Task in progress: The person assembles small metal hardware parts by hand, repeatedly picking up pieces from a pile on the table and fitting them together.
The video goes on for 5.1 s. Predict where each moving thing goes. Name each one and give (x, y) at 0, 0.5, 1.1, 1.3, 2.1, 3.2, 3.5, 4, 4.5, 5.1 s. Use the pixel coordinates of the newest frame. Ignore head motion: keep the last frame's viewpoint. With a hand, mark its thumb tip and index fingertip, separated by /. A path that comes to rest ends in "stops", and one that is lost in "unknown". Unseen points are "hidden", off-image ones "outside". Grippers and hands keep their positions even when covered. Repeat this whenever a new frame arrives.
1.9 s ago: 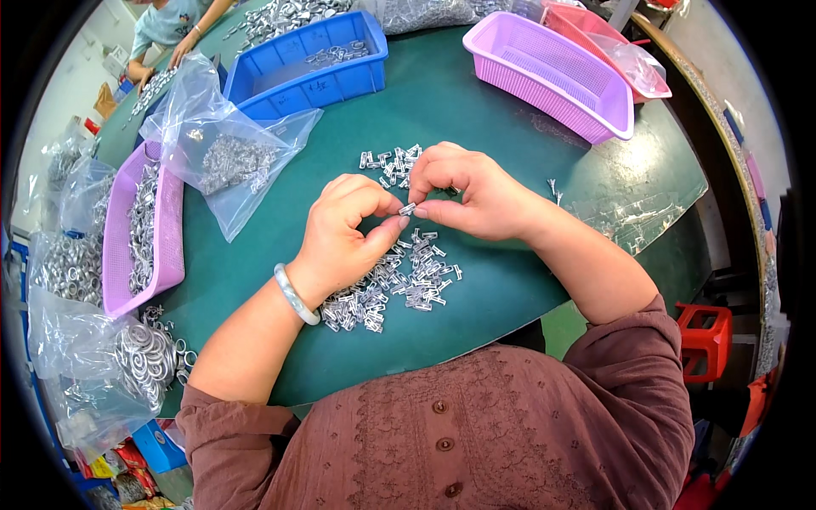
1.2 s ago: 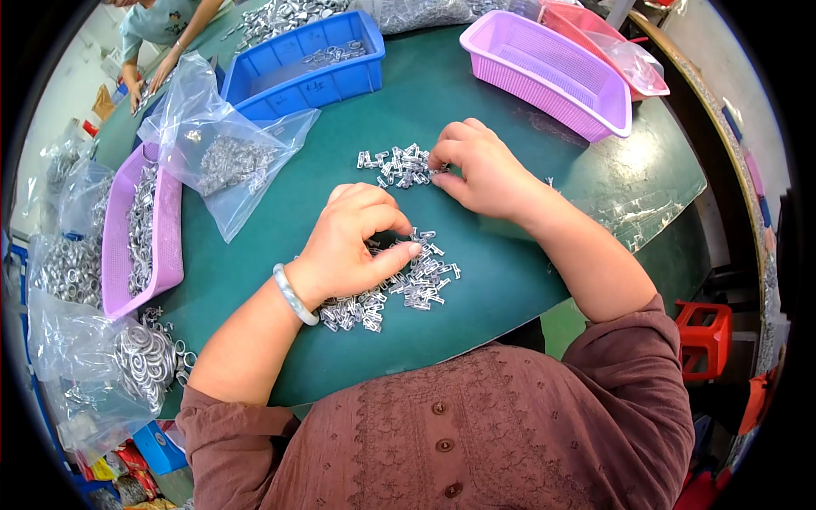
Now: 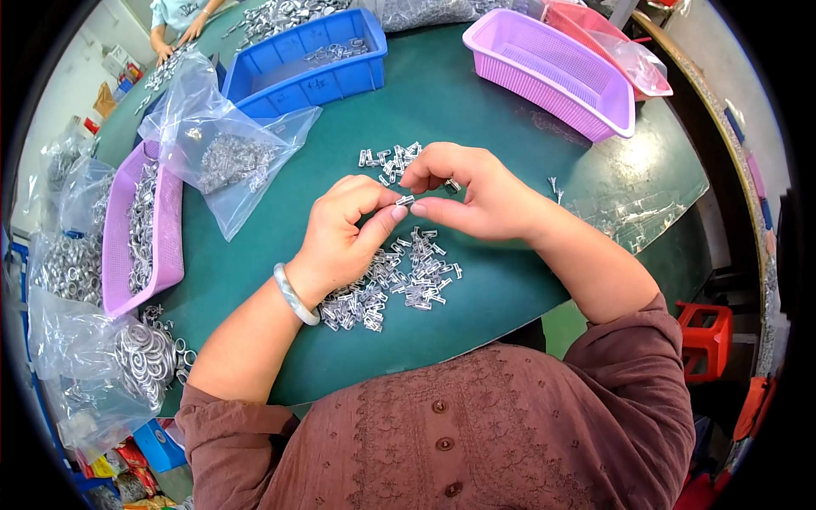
small silver metal clip: (404, 200) (406, 203) (408, 207) (416, 223) hidden hidden hidden hidden hidden hidden
small silver metal clip: hidden hidden hidden hidden hidden hidden hidden (431, 200) (409, 207) (409, 204)
left hand: (403, 213)/(400, 208) (403, 215)/(397, 211) (399, 217)/(396, 214) (406, 233)/(403, 226) (409, 229)/(402, 220) (399, 218)/(398, 210) (399, 222)/(400, 212) (408, 235)/(406, 223) (400, 216)/(394, 219) (400, 214)/(395, 214)
right hand: (417, 207)/(413, 190) (420, 207)/(421, 197) (425, 208)/(420, 195) (438, 162)/(436, 155) (431, 210)/(436, 199) (427, 210)/(424, 201) (430, 210)/(424, 198) (442, 196)/(440, 197) (426, 208)/(427, 199) (422, 210)/(423, 198)

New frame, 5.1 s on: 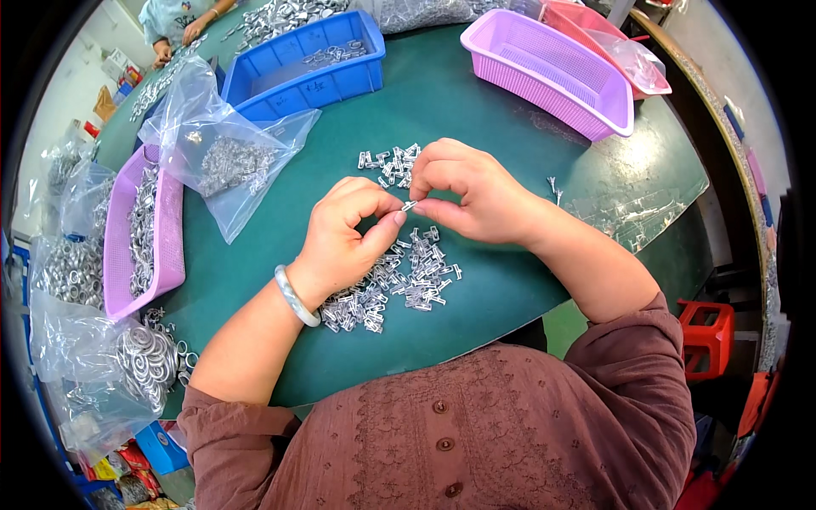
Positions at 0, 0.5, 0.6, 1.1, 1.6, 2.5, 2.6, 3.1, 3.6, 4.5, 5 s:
left hand: (399, 216)/(394, 215) (397, 217)/(393, 213) (398, 216)/(394, 212) (398, 220)/(394, 214) (411, 242)/(406, 231) (401, 222)/(393, 220) (400, 218)/(392, 219) (397, 210)/(392, 207) (399, 216)/(393, 208) (410, 244)/(404, 230) (397, 218)/(389, 215)
right hand: (421, 211)/(422, 200) (422, 213)/(421, 197) (422, 217)/(419, 200) (424, 217)/(419, 200) (433, 186)/(430, 176) (425, 200)/(429, 196) (423, 204)/(426, 198) (419, 209)/(420, 197) (422, 209)/(422, 198) (428, 178)/(422, 175) (421, 199)/(421, 195)

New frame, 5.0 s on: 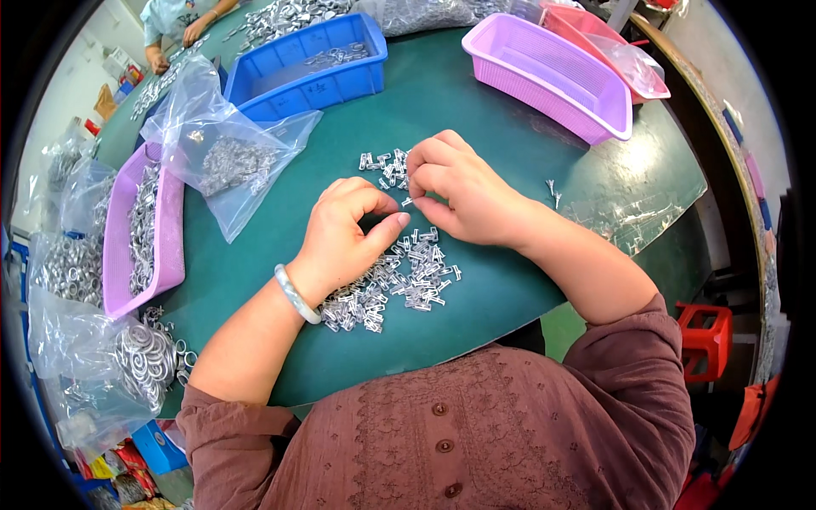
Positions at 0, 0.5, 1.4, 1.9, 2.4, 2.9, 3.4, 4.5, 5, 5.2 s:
left hand: (398, 220)/(390, 216) (396, 214)/(392, 210) (413, 248)/(407, 235) (400, 227)/(395, 221) (397, 211)/(395, 209) (389, 201)/(394, 211) (393, 207)/(392, 208) (398, 220)/(394, 218) (392, 204)/(387, 206) (394, 208)/(390, 204)
right hand: (421, 201)/(422, 197) (420, 210)/(420, 200) (428, 181)/(418, 174) (414, 185)/(412, 179) (409, 199)/(402, 196) (411, 195)/(409, 193) (417, 207)/(414, 197) (424, 177)/(420, 175) (416, 200)/(414, 191) (418, 200)/(415, 191)

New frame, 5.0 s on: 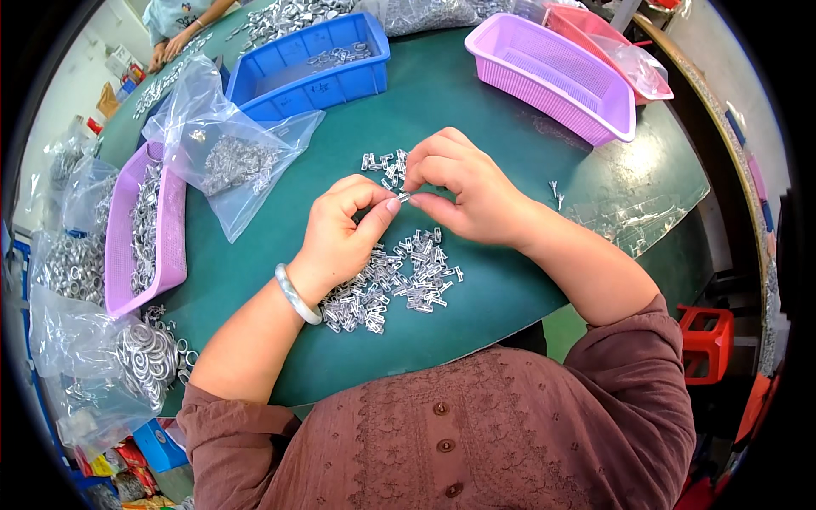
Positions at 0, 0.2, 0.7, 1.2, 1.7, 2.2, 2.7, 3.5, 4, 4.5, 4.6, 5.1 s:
left hand: (394, 205)/(389, 207) (396, 209)/(391, 205) (397, 213)/(390, 208) (408, 237)/(404, 229) (397, 214)/(396, 212) (392, 201)/(390, 207) (390, 203)/(387, 203) (398, 213)/(390, 207) (411, 241)/(407, 233) (390, 203)/(386, 210) (391, 202)/(387, 211) (396, 206)/(392, 204)
right hand: (418, 201)/(416, 192) (420, 201)/(417, 192) (421, 204)/(416, 196) (434, 172)/(431, 168) (423, 182)/(417, 179) (411, 202)/(405, 187) (414, 205)/(419, 196) (420, 206)/(419, 193) (432, 179)/(426, 176) (417, 202)/(417, 197) stops

